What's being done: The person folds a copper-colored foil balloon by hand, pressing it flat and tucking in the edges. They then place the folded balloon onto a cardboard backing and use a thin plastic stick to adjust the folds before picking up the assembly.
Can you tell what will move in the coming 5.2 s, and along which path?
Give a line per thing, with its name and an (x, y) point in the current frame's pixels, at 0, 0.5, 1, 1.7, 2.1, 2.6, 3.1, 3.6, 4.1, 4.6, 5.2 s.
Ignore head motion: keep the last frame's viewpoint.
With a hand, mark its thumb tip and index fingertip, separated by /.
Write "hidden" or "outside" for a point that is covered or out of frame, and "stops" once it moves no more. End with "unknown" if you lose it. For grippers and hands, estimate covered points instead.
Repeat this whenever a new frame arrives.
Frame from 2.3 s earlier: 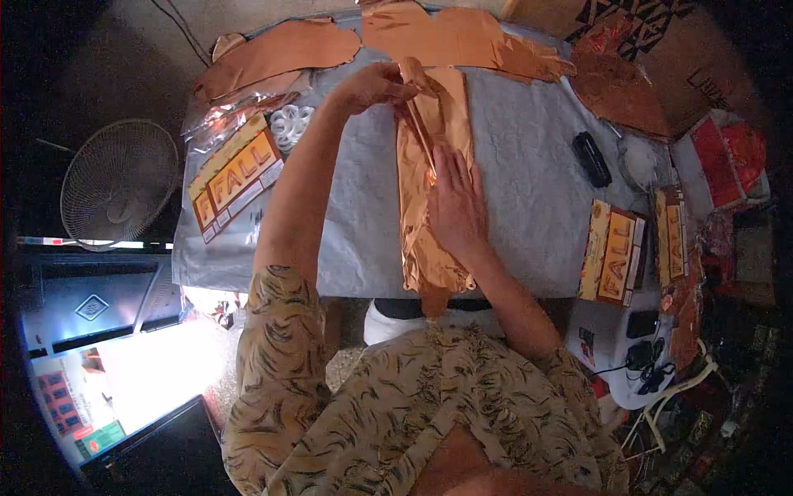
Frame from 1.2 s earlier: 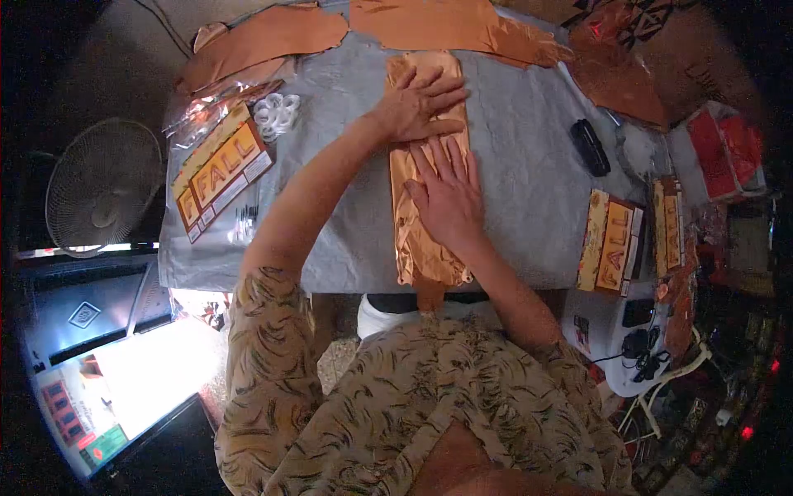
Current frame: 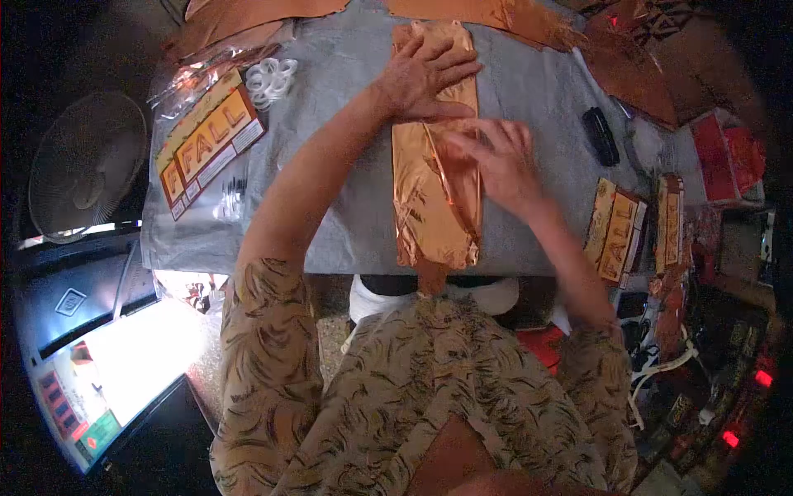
copper foil balloon: (436, 146) (435, 142) (437, 145) (434, 112) (427, 75) (427, 82) (421, 90) stops
left hand: (466, 116)/(478, 63) (455, 90)/(469, 43) (392, 172)/(431, 153) (412, 152)/(430, 129) (408, 99)/(405, 118) (402, 106)/(401, 118) (396, 140)/(387, 134) (394, 140)/(383, 140) (389, 141)/(379, 141) (390, 139)/(379, 138) (414, 140)/(409, 95)
right hand: (468, 161)/(447, 140) (471, 152)/(438, 139) (470, 154)/(444, 139) (469, 142)/(459, 125) (466, 135)/(471, 129) (466, 135)/(479, 132) (463, 132)/(475, 135) (423, 112)/(430, 75) (433, 103)/(455, 68) (432, 105)/(451, 70) (429, 105)/(444, 70)

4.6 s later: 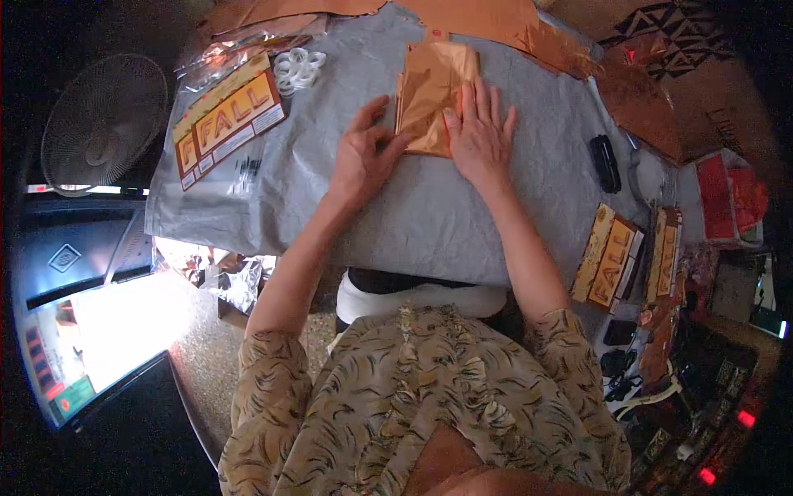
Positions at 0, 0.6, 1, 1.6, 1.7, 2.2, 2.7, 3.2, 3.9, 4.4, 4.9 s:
copper foil balloon: (437, 99) (440, 101) (442, 101) (442, 99) (445, 89) (469, 163) (466, 166) stops
left hand: (405, 141)/(394, 139) (427, 145)/(428, 102) (427, 147)/(422, 104) (427, 149)/(421, 101) (423, 133)/(404, 76) (393, 125)/(418, 96) (440, 152)/(451, 133) (402, 110)/(405, 92) (428, 109)/(421, 98) stops
right hand: (448, 114)/(470, 83) (445, 114)/(464, 83) (462, 84)/(479, 61) (456, 66)/(471, 71) (465, 60)/(468, 58) (518, 198)/(511, 191) (461, 161)/(498, 123) (454, 163)/(485, 125) (457, 158)/(480, 119) (453, 160)/(472, 120) (452, 161)/(467, 120)

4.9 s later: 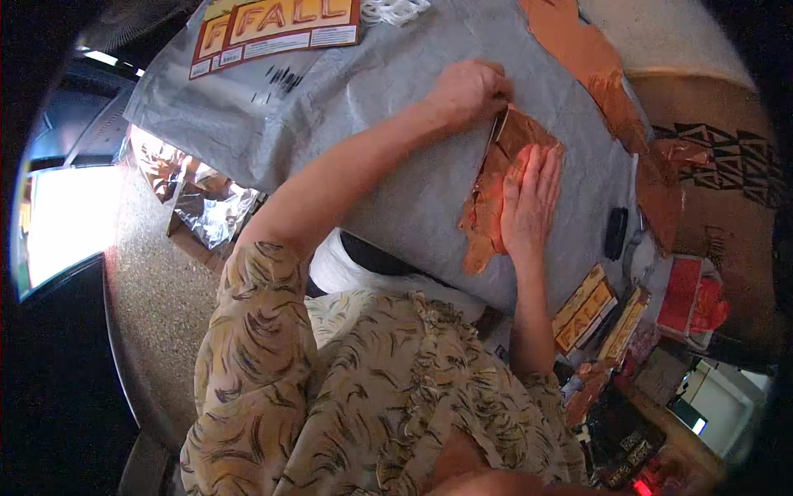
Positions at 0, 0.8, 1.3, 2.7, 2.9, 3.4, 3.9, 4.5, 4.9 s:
left hand: (505, 107)/(505, 98) (502, 97)/(515, 88) (500, 149)/(516, 125) (511, 133)/(497, 125) (508, 127)/(501, 116) (519, 139)/(516, 121) (511, 147)/(511, 119) (500, 138)/(493, 100) (524, 140)/(552, 116)

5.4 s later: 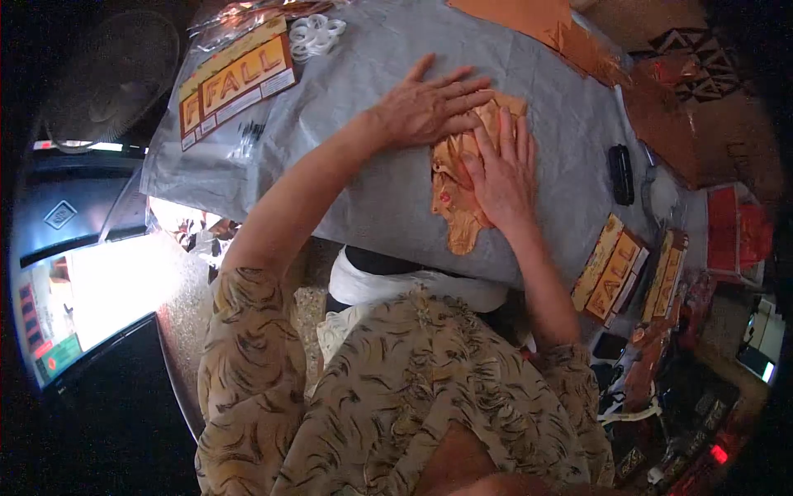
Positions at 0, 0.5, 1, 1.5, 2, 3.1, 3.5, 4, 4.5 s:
left hand: (468, 126)/(488, 95) (430, 145)/(429, 92) (432, 156)/(433, 105) (438, 156)/(444, 110) (440, 161)/(442, 93) (435, 159)/(452, 114) (435, 127)/(456, 98) (430, 91)/(438, 71) (432, 82)/(438, 69)

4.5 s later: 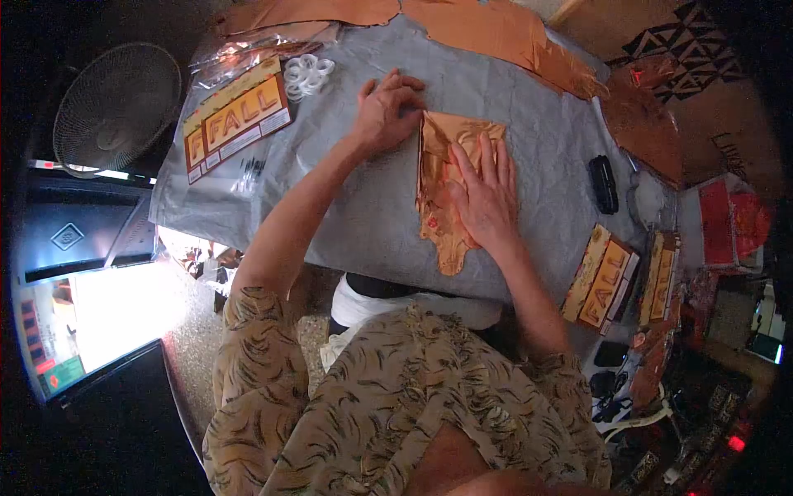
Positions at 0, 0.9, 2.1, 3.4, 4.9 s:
left hand: (415, 115)/(420, 102) (438, 174)/(454, 126) unknown
right hand: (455, 184)/(458, 143) (477, 183)/(477, 148) (501, 166)/(500, 142) (497, 172)/(492, 145) (500, 173)/(499, 145)

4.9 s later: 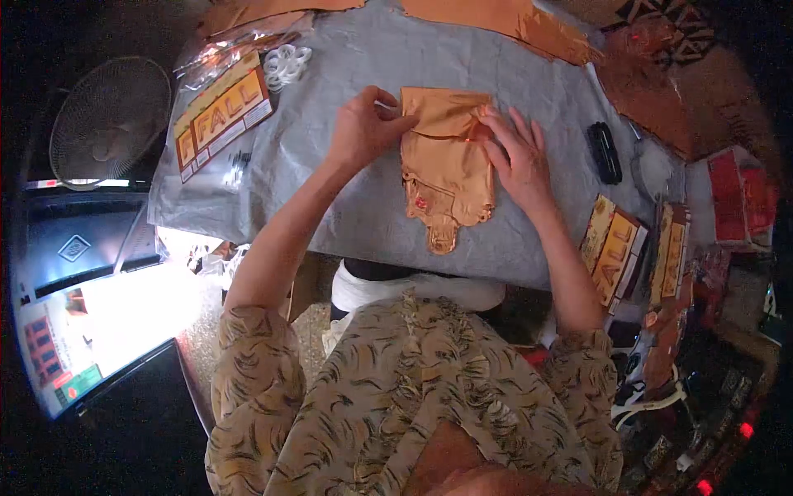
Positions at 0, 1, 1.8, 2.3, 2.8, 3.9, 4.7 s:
left hand: (414, 120)/(388, 105) (416, 116)/(412, 102) (410, 130)/(409, 99) (411, 137)/(410, 123) (411, 151)/(417, 126) (384, 185)/(398, 169) (385, 188)/(404, 174)
right hand: (488, 143)/(486, 115) (487, 143)/(483, 116) (488, 144)/(482, 116) (488, 143)/(490, 122) (496, 156)/(486, 142) (496, 170)/(481, 157) (495, 169)/(479, 157)

